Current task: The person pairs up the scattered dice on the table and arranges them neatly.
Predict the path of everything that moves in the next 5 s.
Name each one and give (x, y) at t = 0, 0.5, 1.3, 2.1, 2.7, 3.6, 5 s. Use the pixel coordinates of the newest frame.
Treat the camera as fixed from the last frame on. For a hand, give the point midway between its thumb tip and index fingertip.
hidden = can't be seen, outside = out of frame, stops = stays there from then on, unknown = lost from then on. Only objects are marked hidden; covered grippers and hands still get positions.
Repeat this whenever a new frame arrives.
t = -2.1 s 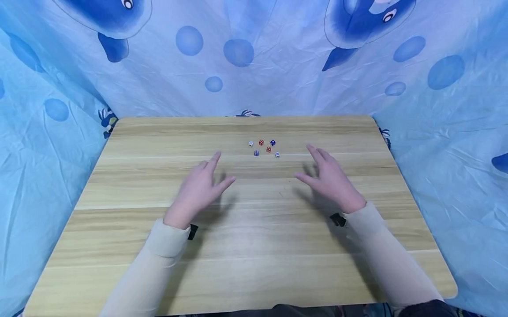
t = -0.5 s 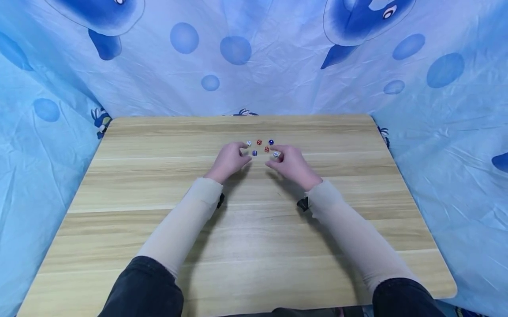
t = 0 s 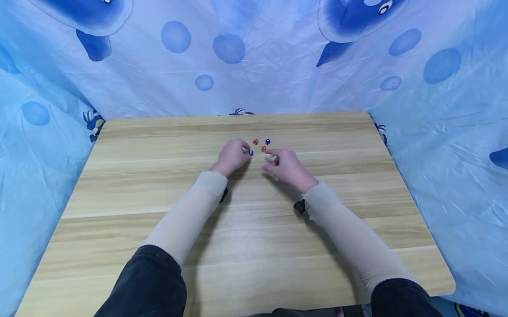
blue die: (251, 152) (252, 152) (253, 172) stops
left hand: (245, 153) (247, 155) (249, 174) (249, 179) stops
right hand: (259, 159) (259, 160) (253, 170) (250, 176) (250, 177) (249, 178) (256, 167)

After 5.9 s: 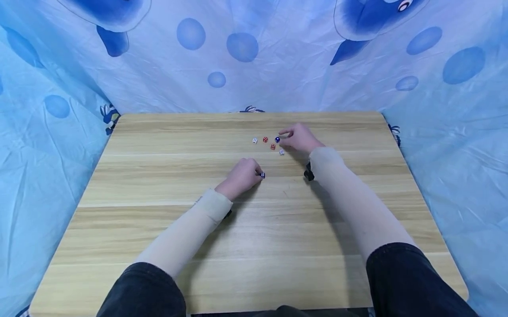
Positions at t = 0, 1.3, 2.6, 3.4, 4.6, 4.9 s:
blue die: (277, 139) (277, 139) (269, 171) (268, 174) stops
right hand: (275, 139) (274, 141) (266, 175) stops

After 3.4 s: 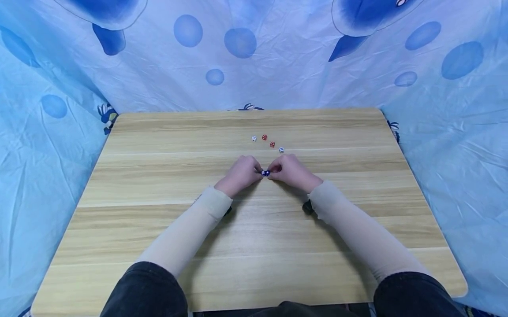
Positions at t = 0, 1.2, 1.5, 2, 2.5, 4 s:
white die: (254, 138) (254, 138) (254, 138) (254, 138) (254, 138) (258, 150)
left hand: (259, 176) (259, 177) (259, 176) (250, 155) (248, 139) (254, 152)

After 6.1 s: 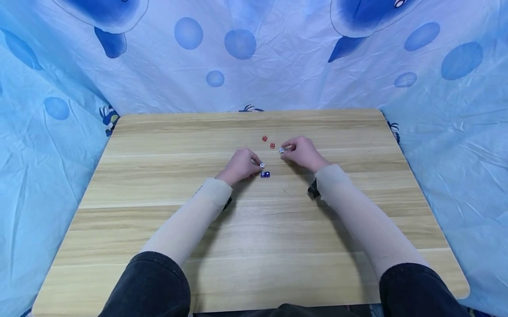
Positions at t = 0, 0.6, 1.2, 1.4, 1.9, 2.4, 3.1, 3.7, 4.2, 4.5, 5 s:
white die: (281, 151) (279, 153) (269, 163) (267, 164) (267, 164) (267, 165) (266, 169) stops
left hand: (258, 170) (258, 169) (258, 169) (258, 169) (259, 170) (259, 170) (258, 174) (251, 154) (254, 144) (258, 143) (261, 146)
right hand: (277, 152) (274, 156) (265, 167) (262, 167) (262, 168) (262, 169) (261, 173) stops

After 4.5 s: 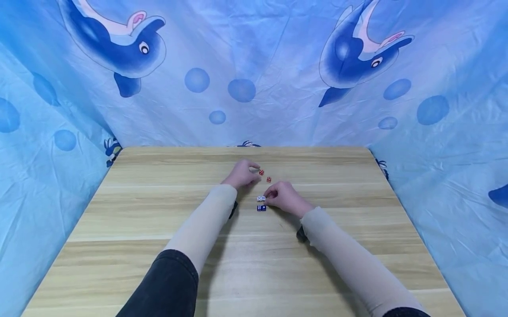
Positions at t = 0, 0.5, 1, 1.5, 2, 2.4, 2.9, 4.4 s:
red die: (261, 173) (262, 173) (262, 174) (262, 175) (262, 177) (260, 180) (258, 184) (258, 189)
left hand: (256, 173) (258, 175) (259, 177) (258, 177) (257, 180) (255, 183) (254, 187) (253, 192)

